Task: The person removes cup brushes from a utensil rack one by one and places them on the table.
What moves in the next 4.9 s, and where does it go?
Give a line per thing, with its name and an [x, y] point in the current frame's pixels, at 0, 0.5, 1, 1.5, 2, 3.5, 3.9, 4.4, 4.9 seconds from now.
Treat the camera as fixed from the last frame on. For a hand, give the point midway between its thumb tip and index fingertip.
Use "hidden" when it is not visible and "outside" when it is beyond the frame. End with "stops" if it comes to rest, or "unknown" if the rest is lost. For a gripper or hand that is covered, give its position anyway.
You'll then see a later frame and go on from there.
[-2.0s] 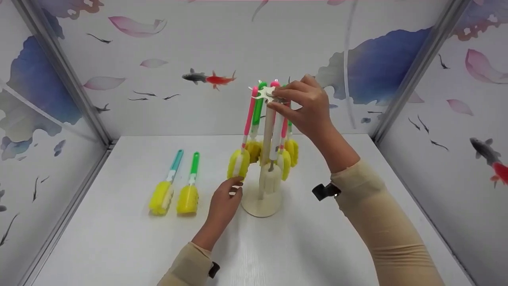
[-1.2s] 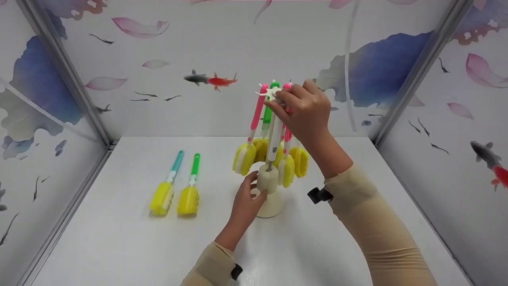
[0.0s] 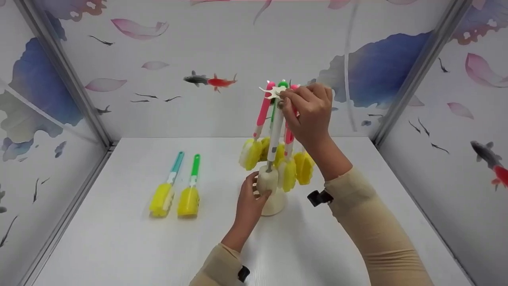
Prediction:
white cup brush with cream sponge: [272, 151] [271, 152] [267, 153] [251, 157] [231, 166] [216, 180] [218, 181] [218, 185] [215, 186]
left hand: [269, 181] [267, 184] [265, 186] [250, 190] [231, 198] [216, 202] stops

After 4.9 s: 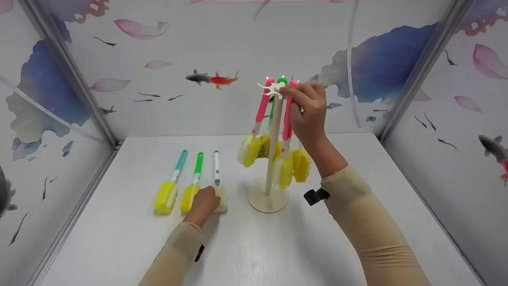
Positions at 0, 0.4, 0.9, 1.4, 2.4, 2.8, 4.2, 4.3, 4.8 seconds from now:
pink-handled yellow sponge brush: [286, 146] [286, 146] [286, 146] [286, 146] [286, 146] [284, 145] [275, 142] stops
green-handled yellow sponge brush: [302, 147] [302, 147] [302, 147] [302, 147] [302, 147] [298, 141] [291, 144] stops
left hand: [221, 197] [221, 196] [223, 184] [241, 183] [252, 181] [253, 181] [264, 174] stops

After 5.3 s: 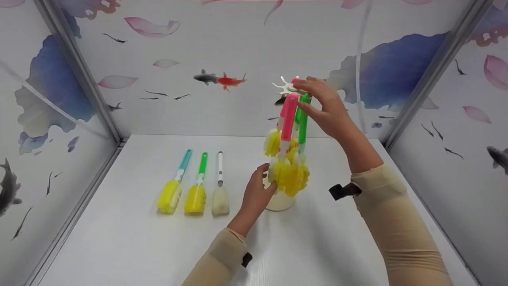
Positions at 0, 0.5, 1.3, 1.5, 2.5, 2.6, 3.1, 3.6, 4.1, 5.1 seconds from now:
pink-handled yellow sponge brush: [284, 146] [284, 145] [284, 148] [285, 147] [259, 159] [258, 161] [251, 167] [247, 174] [244, 183] [246, 186]
left hand: [277, 173] [283, 168] [280, 171] [280, 171] [261, 182] [259, 183] [251, 186] [247, 189] [246, 196] [247, 193]

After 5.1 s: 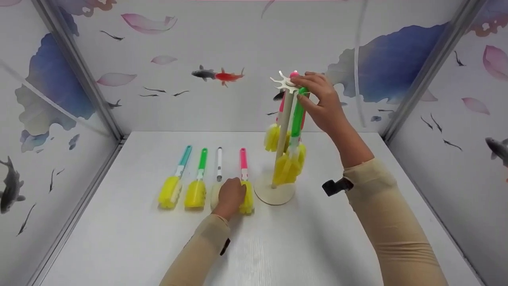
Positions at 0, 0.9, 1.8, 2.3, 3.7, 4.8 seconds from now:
pink-handled yellow sponge brush: [245, 180] [245, 180] [242, 196] stops
left hand: [247, 188] [247, 171] [260, 136] [266, 117] [297, 88] [298, 89]
right hand: [298, 89] [298, 86] [322, 107] [319, 123] [302, 149] [296, 150]

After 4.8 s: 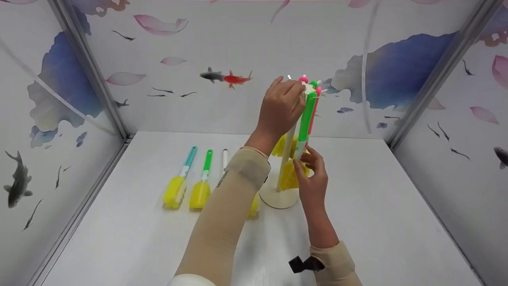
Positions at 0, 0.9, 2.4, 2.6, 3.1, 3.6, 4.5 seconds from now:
green-handled yellow sponge brush: [301, 147] [303, 151] [320, 161] [323, 164] [323, 179] [324, 181] [317, 185]
right hand: [304, 154] [305, 158] [323, 171] [325, 174] [326, 187] [326, 188] [320, 186]

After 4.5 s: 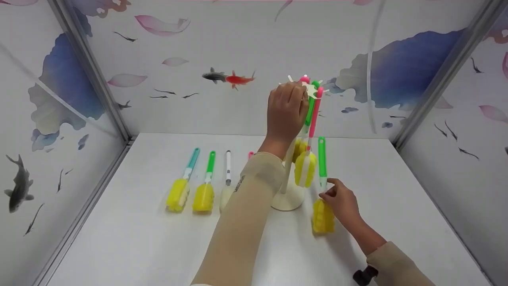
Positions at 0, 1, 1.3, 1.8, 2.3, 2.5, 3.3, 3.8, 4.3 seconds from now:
green-handled yellow sponge brush: [323, 187] [316, 200] stops
right hand: [326, 187] [319, 197] [319, 197] [318, 198] [320, 191] [321, 181] [321, 146] [313, 141] [314, 141]

